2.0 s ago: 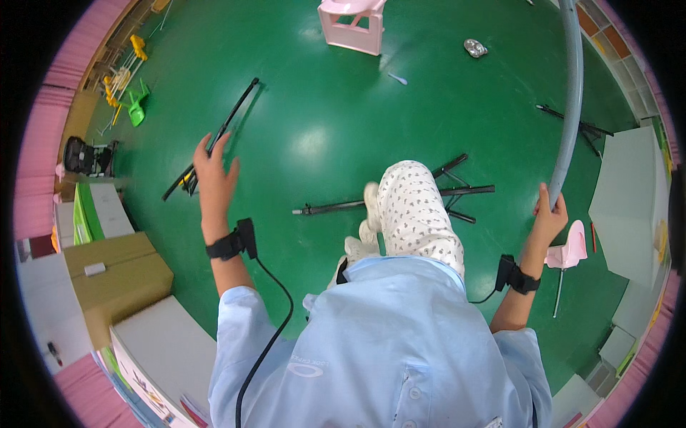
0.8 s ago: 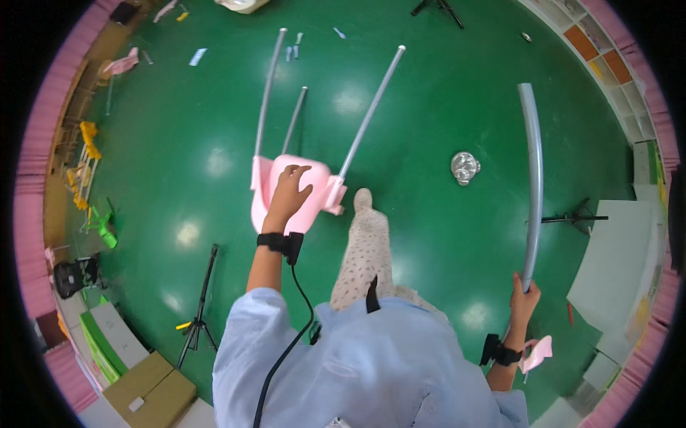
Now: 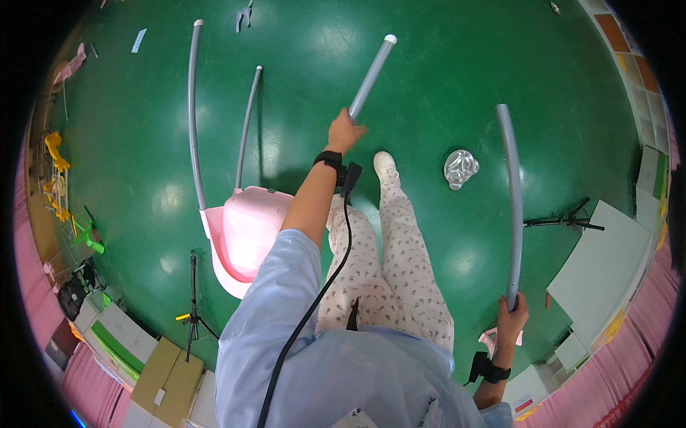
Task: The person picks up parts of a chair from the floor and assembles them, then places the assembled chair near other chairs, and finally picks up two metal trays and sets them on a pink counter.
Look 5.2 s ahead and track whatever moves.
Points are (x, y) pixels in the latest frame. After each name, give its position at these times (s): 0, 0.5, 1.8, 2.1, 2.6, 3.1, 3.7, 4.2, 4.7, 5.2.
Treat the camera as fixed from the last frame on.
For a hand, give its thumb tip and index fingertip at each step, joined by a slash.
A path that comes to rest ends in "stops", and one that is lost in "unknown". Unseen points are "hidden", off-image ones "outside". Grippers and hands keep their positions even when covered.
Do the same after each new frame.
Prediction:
pink high chair: (252, 235) (254, 242) (285, 215) stops
gray chair leg tube: (517, 241) (497, 177) (359, 95) (341, 109) (332, 116) (318, 109) (284, 112) (275, 108) (278, 108) (287, 111)
left hand: (361, 128)/(346, 110) (330, 117)/(321, 127) (278, 270)/(282, 277) (301, 281)/(303, 285) (309, 278)/(309, 276) (311, 278)/(311, 276) (309, 278)/(308, 276) (317, 269)/(314, 266) (318, 266)/(315, 264) (326, 259)/(323, 256)
right hand: (504, 296)/(511, 296) (527, 221)/(528, 201) (392, 88)/(384, 80) (365, 96)/(358, 92) (338, 111)/(336, 107) (315, 111)/(315, 107) (284, 116)/(287, 111) (272, 117)/(271, 117) (284, 121)/(286, 121) (292, 125)/(293, 123)

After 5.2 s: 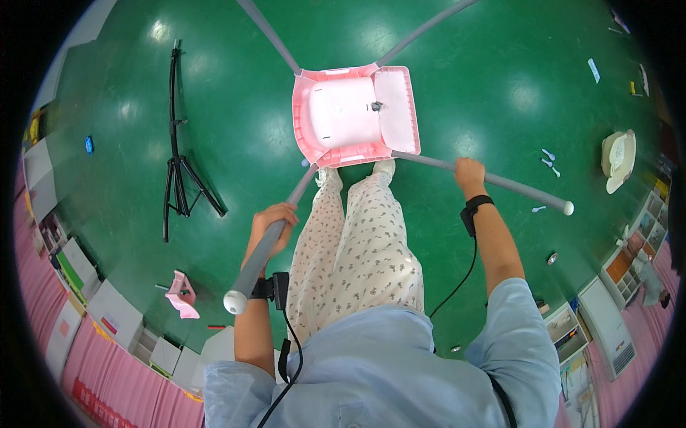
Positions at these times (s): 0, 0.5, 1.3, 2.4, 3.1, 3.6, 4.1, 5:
pink high chair: (349, 114) (349, 116) (350, 114) (345, 134) (184, 353) hidden outside hidden
gray chair leg tube: (477, 174) (477, 167) (478, 161) (479, 174) (544, 290) outside (494, 341) hidden
left hand: (288, 225)/(292, 224) (274, 207)/(278, 207) (274, 201)/(278, 203) (257, 209)/(243, 213) (72, 231)/(82, 250) unknown
right hand: (460, 170)/(461, 171) (453, 163)/(459, 165) (458, 158)/(458, 159) (552, 179)/(553, 175) unknown

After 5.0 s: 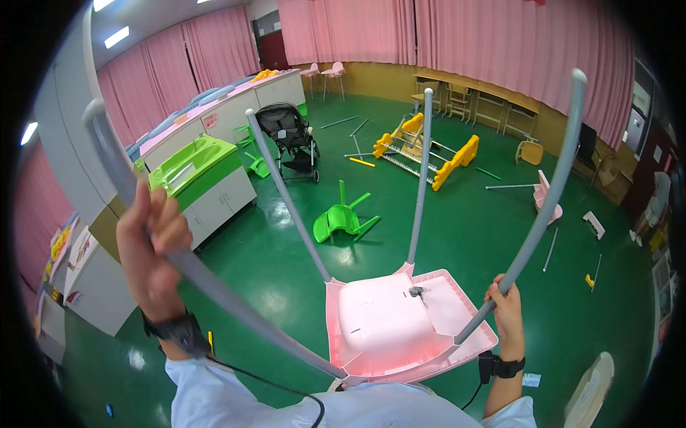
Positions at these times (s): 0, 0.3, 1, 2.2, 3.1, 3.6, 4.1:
pink high chair: (394, 324) (415, 206) (414, 137) (379, 90) (353, 89) (345, 96) (333, 91)
gray chair leg tube: (544, 214) (529, 192) (471, 109) (393, 68) (360, 71) (354, 81) (344, 77)
left hand: (137, 191)/(147, 232) (274, 127)/(262, 170) (396, 47)/(390, 57) (347, 46)/(348, 49) (303, 69)/(302, 70) (304, 80)/(303, 81) (300, 73)/(300, 75)
right hand: (491, 288)/(493, 286) (479, 235)/(480, 233) (440, 213)/(432, 204) (408, 131)/(406, 128) (380, 109)/(379, 105) (365, 109)/(360, 106) (350, 104)/(348, 103)

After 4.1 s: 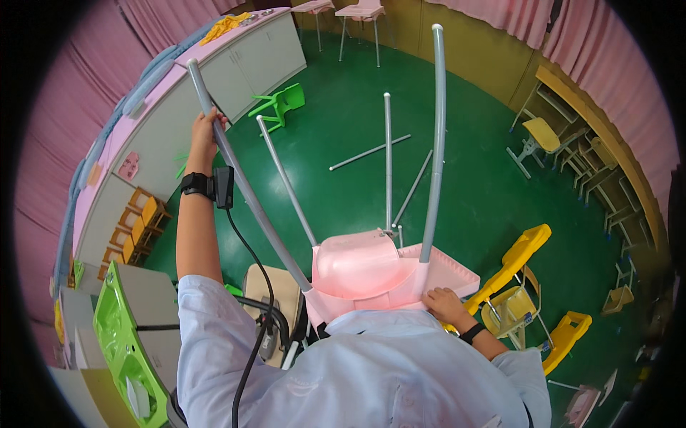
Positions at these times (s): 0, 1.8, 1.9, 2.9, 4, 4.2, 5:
pink high chair: (375, 278) (371, 52) (373, 50) (413, 46) (414, 6) (421, 8) (436, 22)
gray chair leg tube: (439, 150) (409, 29) (411, 28) (452, 28) hidden hidden hidden
left hand: (213, 105)/(215, 109) (341, 50)/(339, 55) (341, 52)/(340, 57) (375, 75)/(370, 82) (409, 0)/outside (418, 3)/(418, 0) (440, 21)/(444, 20)
right hand: (428, 308)/(422, 301) (391, 87)/(396, 83) (391, 85)/(396, 81) (436, 59)/(442, 60) (437, 36)/(439, 38) (439, 38)/(440, 41) (446, 52)/(447, 53)

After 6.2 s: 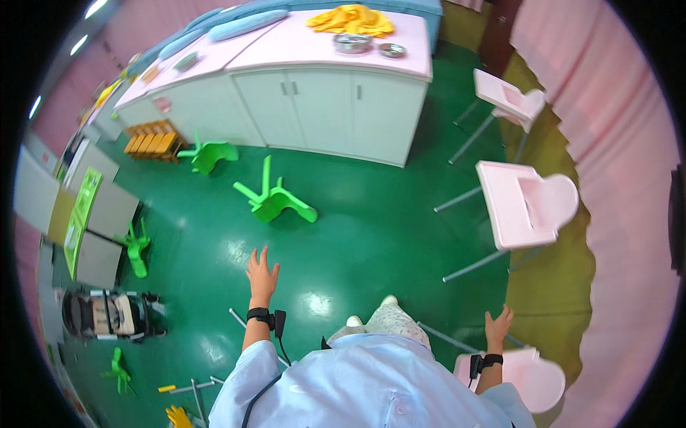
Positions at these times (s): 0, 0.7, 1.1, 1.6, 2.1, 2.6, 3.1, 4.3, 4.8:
left hand: (277, 266)/(265, 248) (237, 289)/(218, 284) (223, 339)/(208, 343) (167, 345)/(158, 352) (139, 364)/(134, 373) (115, 397)/(110, 399) (94, 395)/(90, 396) (63, 355)/(60, 353) (63, 359)/(60, 358)
right hand: (488, 315)/(505, 305) (383, 170)/(385, 156) (282, 183)/(277, 172) (185, 209)/(181, 203) (103, 273)/(98, 272) (83, 319)/(79, 317) (71, 337)/(69, 334) (62, 304)/(60, 299) (51, 310)/(49, 307)

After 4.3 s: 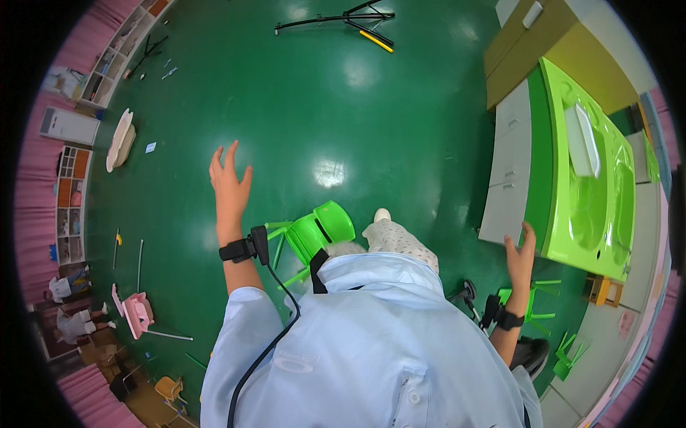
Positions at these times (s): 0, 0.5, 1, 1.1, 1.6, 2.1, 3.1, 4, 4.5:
left hand: (249, 166)/(238, 140) (218, 85)/(208, 69) (213, 28)/(206, 19) (212, 22)/(206, 14) (190, 26)/(180, 20) outside outside (184, 2)/(183, 0) (184, 11)/(184, 9)
right hand: (509, 234)/(524, 219) (401, 13)/outside outside unknown

